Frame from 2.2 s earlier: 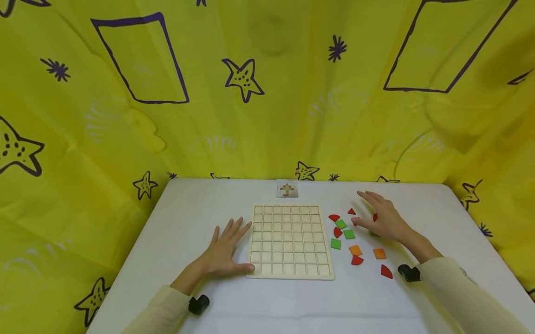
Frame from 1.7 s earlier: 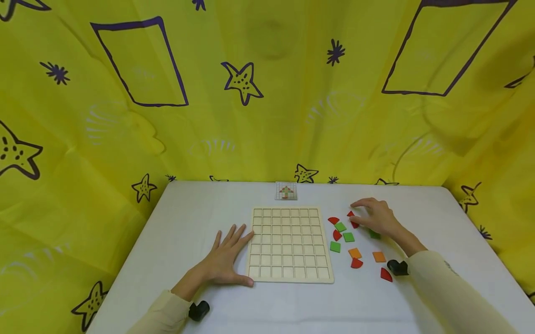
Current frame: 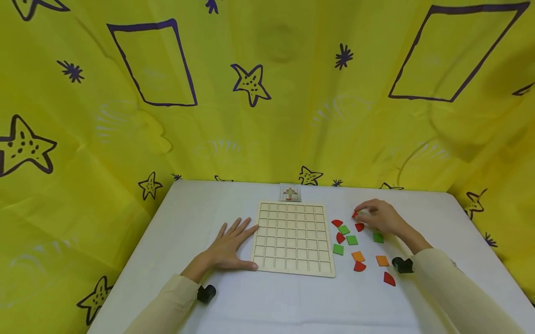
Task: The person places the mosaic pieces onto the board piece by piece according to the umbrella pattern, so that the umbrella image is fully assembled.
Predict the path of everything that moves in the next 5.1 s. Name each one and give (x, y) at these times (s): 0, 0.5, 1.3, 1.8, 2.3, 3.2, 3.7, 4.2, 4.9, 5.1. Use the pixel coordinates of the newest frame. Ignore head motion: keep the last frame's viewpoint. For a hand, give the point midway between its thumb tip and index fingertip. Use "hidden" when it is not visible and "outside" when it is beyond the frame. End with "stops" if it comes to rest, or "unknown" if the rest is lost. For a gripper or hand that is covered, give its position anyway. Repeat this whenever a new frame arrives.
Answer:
red triangle piece: (354, 215) (353, 207) (326, 203) (307, 204) (295, 209) (291, 216) stops
right hand: (361, 216) (359, 208) (332, 205) (314, 205) (301, 209) (297, 217) stops

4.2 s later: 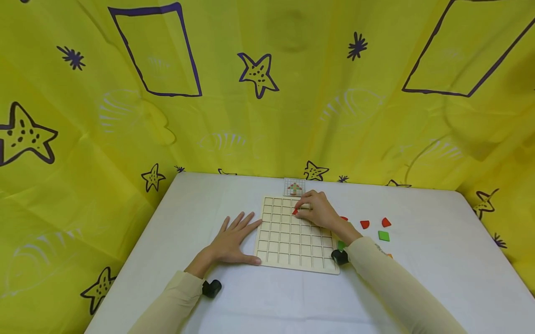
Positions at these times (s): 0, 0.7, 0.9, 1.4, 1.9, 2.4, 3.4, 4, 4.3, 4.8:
right hand: (301, 214) (301, 214) (302, 212) (314, 208) (331, 211) (354, 213) (389, 219) (374, 226) stops

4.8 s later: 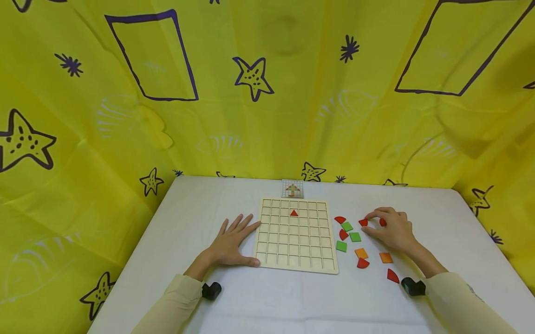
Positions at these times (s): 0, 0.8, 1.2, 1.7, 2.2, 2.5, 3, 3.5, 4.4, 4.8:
red quarter-circle piece: (364, 223) (354, 216) (339, 215) (318, 216) (306, 218) (304, 220) stops
right hand: (371, 225) (361, 219) (346, 218) (323, 218) (312, 221) (309, 222) (309, 223) (309, 223) (325, 218) (340, 221)

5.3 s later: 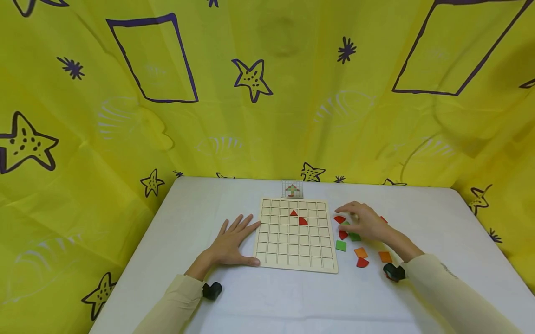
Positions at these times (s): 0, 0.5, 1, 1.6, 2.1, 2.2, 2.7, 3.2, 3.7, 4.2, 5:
red quarter-circle piece: (339, 219) (339, 219) (340, 219) (339, 219) (335, 218) (331, 219) (319, 226) (314, 229) stops
right hand: (343, 220) (343, 222) (345, 222) (345, 221) (340, 222) (337, 223) (324, 230) (320, 233) (319, 233) (319, 233) (321, 228)

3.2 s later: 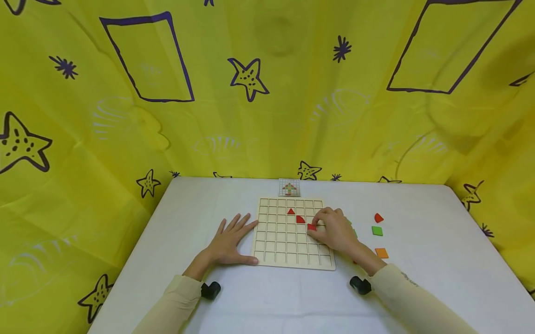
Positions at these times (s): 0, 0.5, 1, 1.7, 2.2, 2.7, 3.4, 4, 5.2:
right hand: (317, 231) (316, 231) (316, 231) (318, 226) (337, 226) (364, 231) (383, 228) stops

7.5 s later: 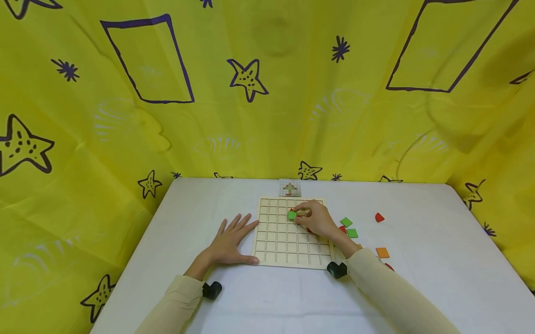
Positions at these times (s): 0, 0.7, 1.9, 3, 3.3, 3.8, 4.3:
right hand: (299, 217) (299, 219) (305, 216) (359, 225) (359, 232) stops

